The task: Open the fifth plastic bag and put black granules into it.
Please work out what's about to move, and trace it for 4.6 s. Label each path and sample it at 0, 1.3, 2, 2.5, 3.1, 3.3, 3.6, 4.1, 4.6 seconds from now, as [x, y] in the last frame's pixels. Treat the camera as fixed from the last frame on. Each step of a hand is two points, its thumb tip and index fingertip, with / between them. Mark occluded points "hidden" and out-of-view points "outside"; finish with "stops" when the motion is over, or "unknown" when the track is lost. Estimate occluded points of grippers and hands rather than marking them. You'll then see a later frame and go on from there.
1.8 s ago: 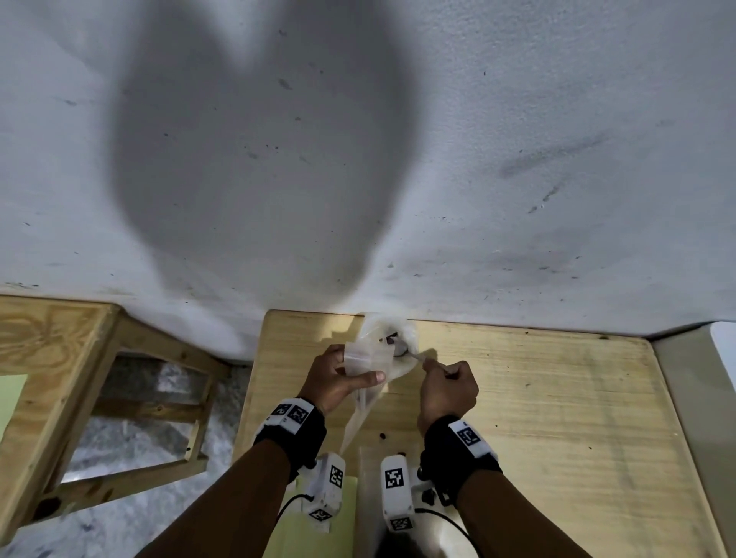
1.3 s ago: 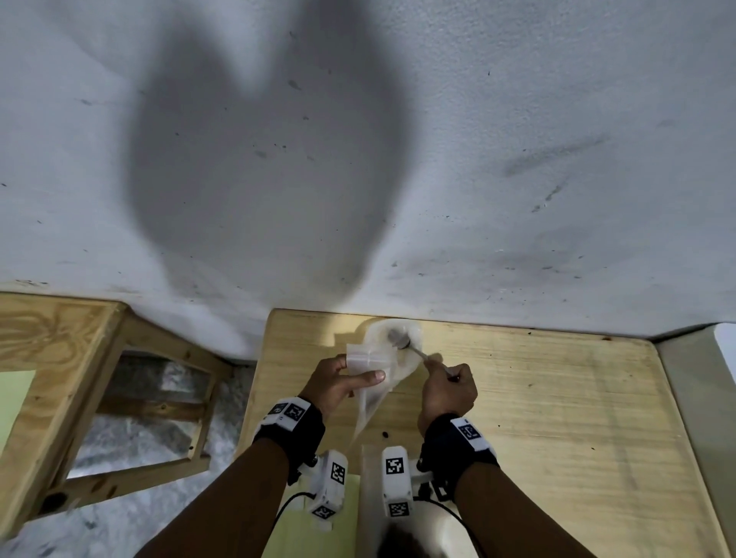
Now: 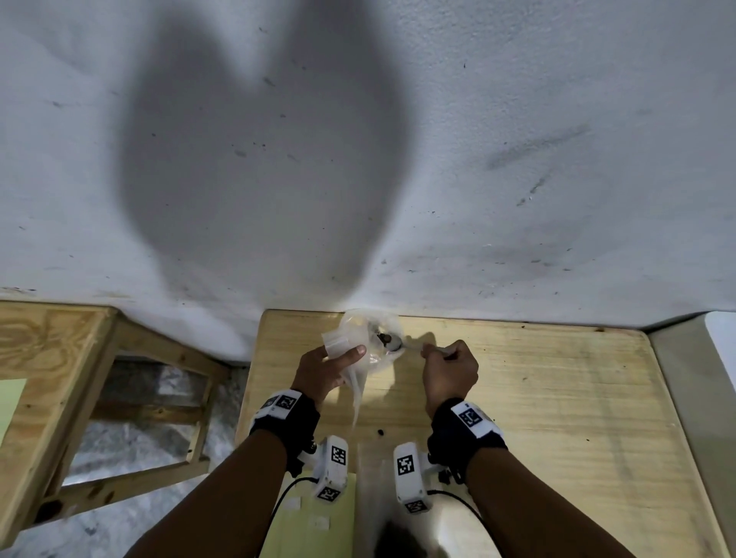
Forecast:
metal spoon: [413, 346] [424, 348] [416, 333] [439, 314] [399, 336] [415, 335] stops
clear zip bag of black granules: [352, 370] [349, 378] [356, 374] [350, 370] [340, 399] [342, 400] [356, 394] [375, 385] [384, 372]
left hand: [364, 351]/[357, 348] [372, 357]/[358, 348] [386, 384]/[355, 336] [376, 378]/[341, 338] [366, 399]/[342, 364] [370, 404]/[343, 362] [399, 400]/[360, 328] [362, 328]/[355, 348] [355, 313]/[368, 326]
right hand: [428, 348]/[442, 362] [444, 358]/[462, 372] [442, 327]/[469, 340] [458, 307]/[470, 311] [408, 352]/[420, 347] [431, 351]/[447, 336] [366, 371]/[380, 370] [394, 338]/[409, 344] [418, 320]/[427, 331]

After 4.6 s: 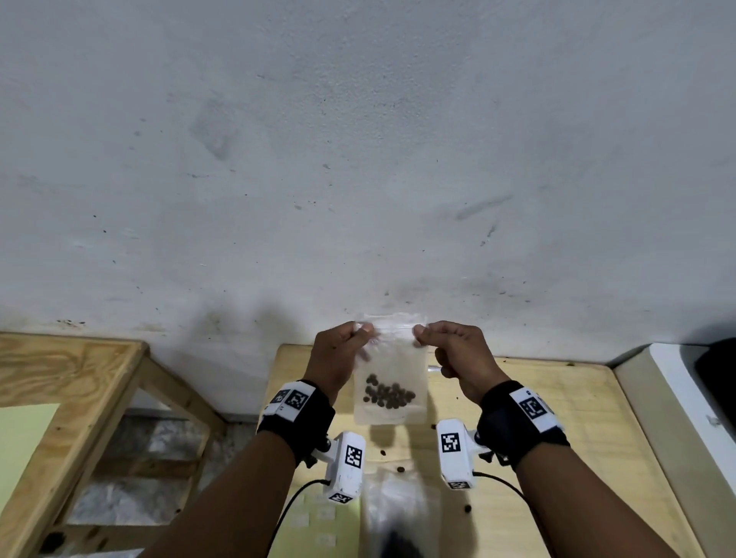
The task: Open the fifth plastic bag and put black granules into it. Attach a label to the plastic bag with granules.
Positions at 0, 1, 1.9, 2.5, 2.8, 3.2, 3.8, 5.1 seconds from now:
clear zip bag of black granules: [390, 370] [359, 545] [203, 518] [224, 504] [226, 504] [225, 501] [214, 516] [238, 523]
left hand: [368, 325]/[378, 334] [343, 548]/[345, 497] [191, 525]/[199, 489] [211, 507]/[220, 475] [213, 496]/[220, 469] [212, 487]/[215, 463] [201, 500]/[203, 475] [233, 483]/[231, 472]
right hand: [415, 328]/[422, 338] [390, 555]/[381, 524] [305, 530]/[296, 519] [297, 496]/[303, 494] [300, 496]/[297, 501] [297, 479]/[290, 474] [298, 495]/[302, 494] [242, 484]/[270, 471]

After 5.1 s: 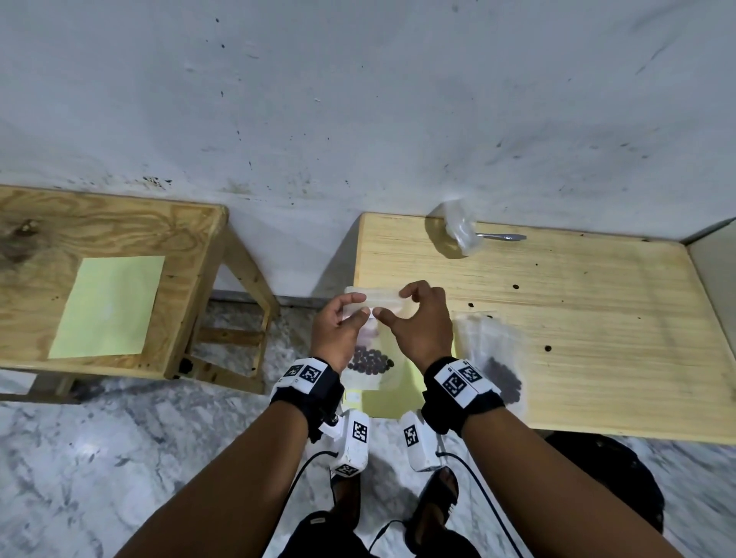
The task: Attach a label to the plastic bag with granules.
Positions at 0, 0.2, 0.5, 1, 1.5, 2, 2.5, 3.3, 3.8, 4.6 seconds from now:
clear zip bag of black granules: [373, 338] [373, 338] [369, 340] [374, 332] [496, 342] [654, 367] stops
clear zip bag of black granules: [496, 364] [496, 364] [496, 364] [496, 364] [496, 364] [496, 364] [496, 364] [500, 364] [492, 357] [448, 323]
left hand: [366, 308]/[364, 298] [366, 309]/[366, 299] [364, 310]/[362, 300] [365, 310]/[360, 286] [477, 346]/[486, 326] [645, 373]/[628, 354] [614, 351]/[611, 345] [485, 366]/[482, 358] [477, 357]/[481, 350] [445, 324]/[449, 310]
right hand: [378, 306]/[399, 298] [379, 306]/[407, 306] [375, 317]/[399, 312] [389, 341]/[397, 330] [516, 350]/[516, 335] [678, 391]/[672, 367] [647, 371]/[644, 362] [523, 376]/[527, 360] [516, 358]/[511, 346] [473, 331]/[466, 315]

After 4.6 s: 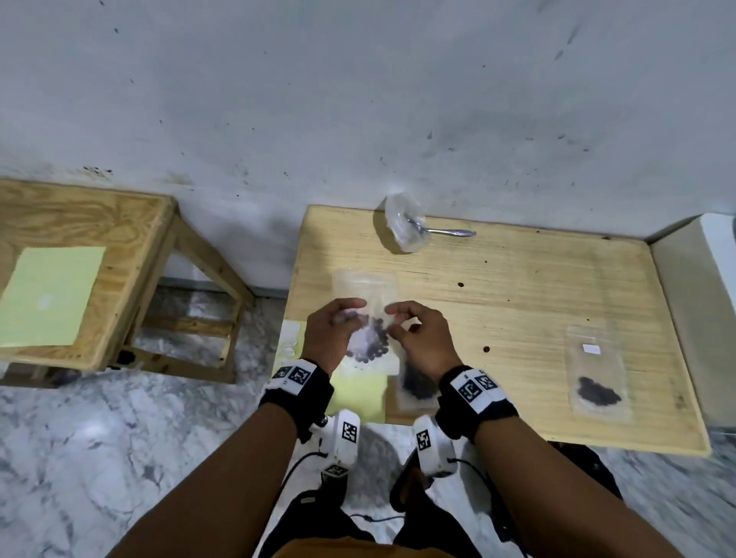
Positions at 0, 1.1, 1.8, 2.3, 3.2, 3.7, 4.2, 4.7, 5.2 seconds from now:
clear zip bag of black granules: [367, 322] [300, 320] [301, 322] [334, 330] [345, 332] [369, 322] [518, 349] [598, 364] [600, 369]
left hand: [364, 324]/[366, 309] [294, 321]/[296, 305] [292, 316]/[289, 299] [325, 315]/[326, 292] [333, 308]/[337, 293] [359, 315]/[360, 288] [500, 354]/[504, 337] [595, 371]/[586, 354] [527, 355]/[530, 348]
right hand: [394, 331]/[387, 314] [362, 328]/[357, 332] [364, 321]/[366, 326] [338, 305]/[352, 294] [346, 305]/[375, 291] [383, 331]/[394, 328] [535, 368]/[544, 356] [604, 387]/[617, 372] [532, 382]/[537, 379]

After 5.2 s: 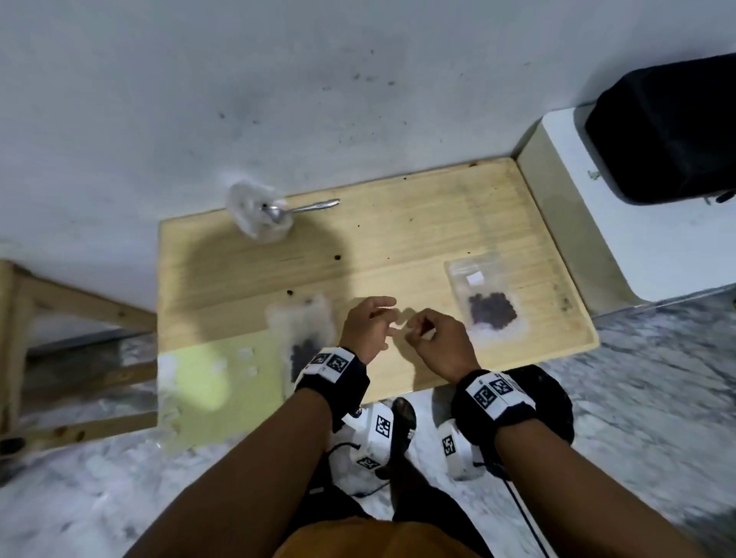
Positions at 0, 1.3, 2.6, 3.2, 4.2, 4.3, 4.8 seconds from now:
clear zip bag of black granules: [302, 343] [198, 347] [181, 352] [210, 339] [211, 345] [206, 340] [301, 306]
left hand: [396, 312]/[399, 303] [191, 355]/[188, 344] [161, 342]/[146, 326] [197, 337]/[189, 308] [195, 328]/[187, 310] [189, 330]/[178, 305] [281, 331]/[283, 312]
right hand: [411, 336]/[411, 332] [257, 345]/[244, 339] [215, 336]/[230, 334] [199, 320]/[206, 306] [202, 324]/[228, 309] [212, 326]/[233, 319] [321, 330]/[319, 318]

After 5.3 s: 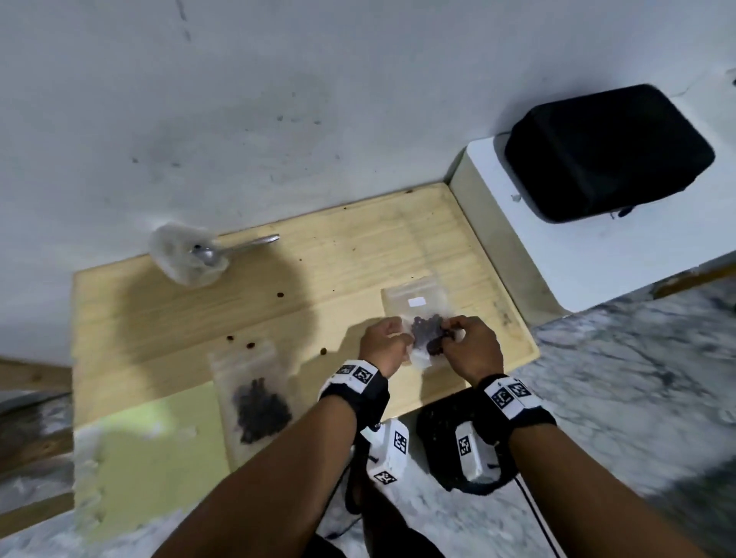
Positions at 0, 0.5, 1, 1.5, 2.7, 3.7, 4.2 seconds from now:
clear zip bag of black granules: [255, 400] [255, 400] [253, 401] [214, 409] [50, 448] [67, 441] [103, 420]
left hand: [413, 338]/[405, 323] [358, 341]/[360, 333] [233, 405]/[238, 397] [205, 412]/[206, 397] [50, 444]/[33, 438] [42, 439]/[33, 421] [87, 415]/[78, 383]
right hand: [442, 341]/[444, 328] [390, 357]/[387, 346] [265, 419]/[275, 399] [237, 404]/[233, 389] [153, 441]/[155, 422] [122, 418]/[136, 417] [107, 389]/[92, 399]

